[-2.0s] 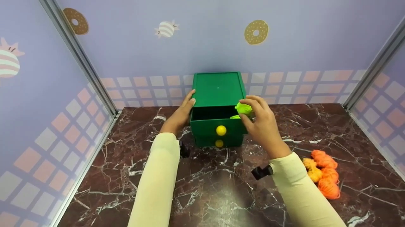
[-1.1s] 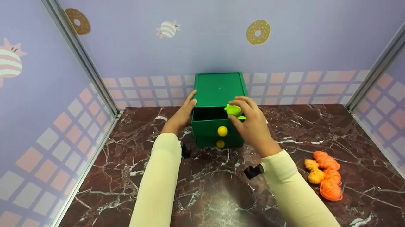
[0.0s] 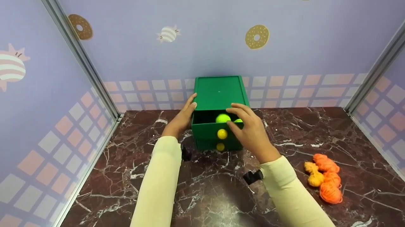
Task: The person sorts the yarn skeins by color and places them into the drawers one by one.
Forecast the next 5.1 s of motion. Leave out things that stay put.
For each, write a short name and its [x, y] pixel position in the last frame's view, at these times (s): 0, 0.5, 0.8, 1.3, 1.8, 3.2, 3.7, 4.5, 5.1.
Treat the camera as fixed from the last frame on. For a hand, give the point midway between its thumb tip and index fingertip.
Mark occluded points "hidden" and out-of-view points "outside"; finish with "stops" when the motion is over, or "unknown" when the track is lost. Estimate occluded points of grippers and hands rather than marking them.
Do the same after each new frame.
neon green yarn skein: [223, 119] [204, 119] [204, 119] [204, 119] [204, 119] [204, 119] [204, 119] hidden hidden
green drawer with yellow knob: [221, 128] [221, 128] [221, 128] [221, 128] [222, 128] [221, 123] [221, 120] [221, 116] [221, 116]
right hand: [224, 113] [227, 118] [228, 121] [225, 128] [221, 132] [216, 128] [217, 123] [217, 118] [216, 118]

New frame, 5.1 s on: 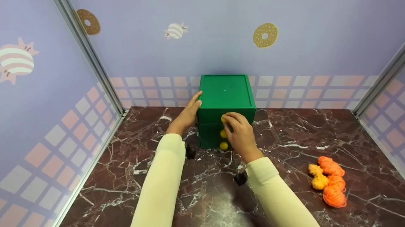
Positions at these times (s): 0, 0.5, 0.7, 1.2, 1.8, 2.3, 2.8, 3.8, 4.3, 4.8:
green drawer with yellow knob: [225, 132] [225, 132] [225, 132] [225, 132] [224, 133] [223, 133] [223, 133] [224, 138] [225, 143] [225, 145]
right hand: [221, 117] [223, 119] [224, 120] [225, 128] [219, 131] [219, 131] [219, 132] [220, 139] [221, 144] [221, 147]

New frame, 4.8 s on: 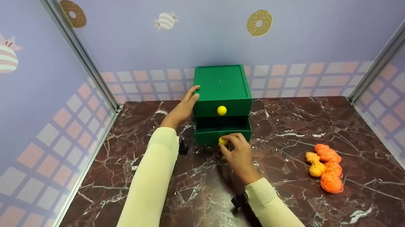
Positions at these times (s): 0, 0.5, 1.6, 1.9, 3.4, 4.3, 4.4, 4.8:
small yellow-orange yarn skein: [312, 158] [312, 158] [312, 158] [312, 158] hidden [309, 154] [309, 153] [305, 152]
right hand: [219, 138] [223, 140] [254, 130] [266, 127] [296, 140] [300, 152] stops

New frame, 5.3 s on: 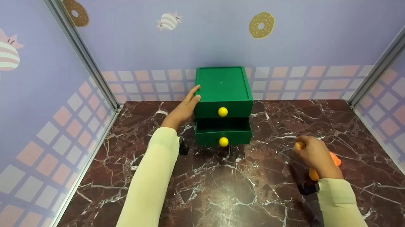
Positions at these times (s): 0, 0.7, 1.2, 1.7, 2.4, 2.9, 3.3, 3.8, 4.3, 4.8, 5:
small yellow-orange yarn skein: [299, 146] [280, 136] [270, 132] [257, 126] [249, 124] [246, 124] [243, 126] [238, 129] stops
right hand: [293, 143] [276, 132] [265, 128] [252, 122] [243, 120] [240, 120] [239, 121] [243, 123] [252, 125] [261, 127] [265, 128]

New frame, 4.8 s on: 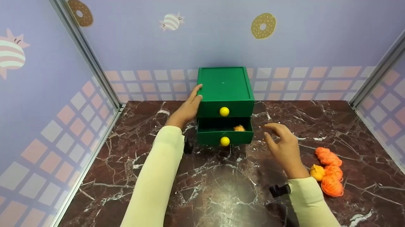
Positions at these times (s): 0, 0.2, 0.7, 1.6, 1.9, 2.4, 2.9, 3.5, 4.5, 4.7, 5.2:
golden yellow yarn skein: [317, 173] [317, 173] [317, 173] [317, 173] [317, 173] [317, 173] [317, 173] [308, 174] [287, 153] [283, 150] [276, 142]
right hand: [263, 127] [267, 128] [276, 132] [291, 141] [295, 142] [301, 153] [309, 160] [303, 164] [286, 147] [283, 143] [277, 135]

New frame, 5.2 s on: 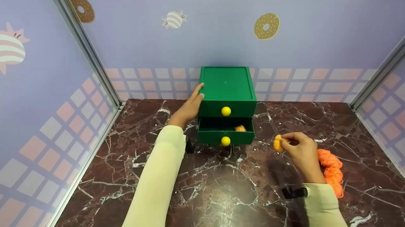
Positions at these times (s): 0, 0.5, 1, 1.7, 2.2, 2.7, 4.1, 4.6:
golden yellow yarn skein: [279, 143] [272, 135] [268, 130] [259, 123] [250, 123] [242, 123] [228, 129] [230, 128]
right hand: [278, 136] [274, 128] [271, 124] [262, 120] [253, 120] [243, 121] [230, 126] [226, 134]

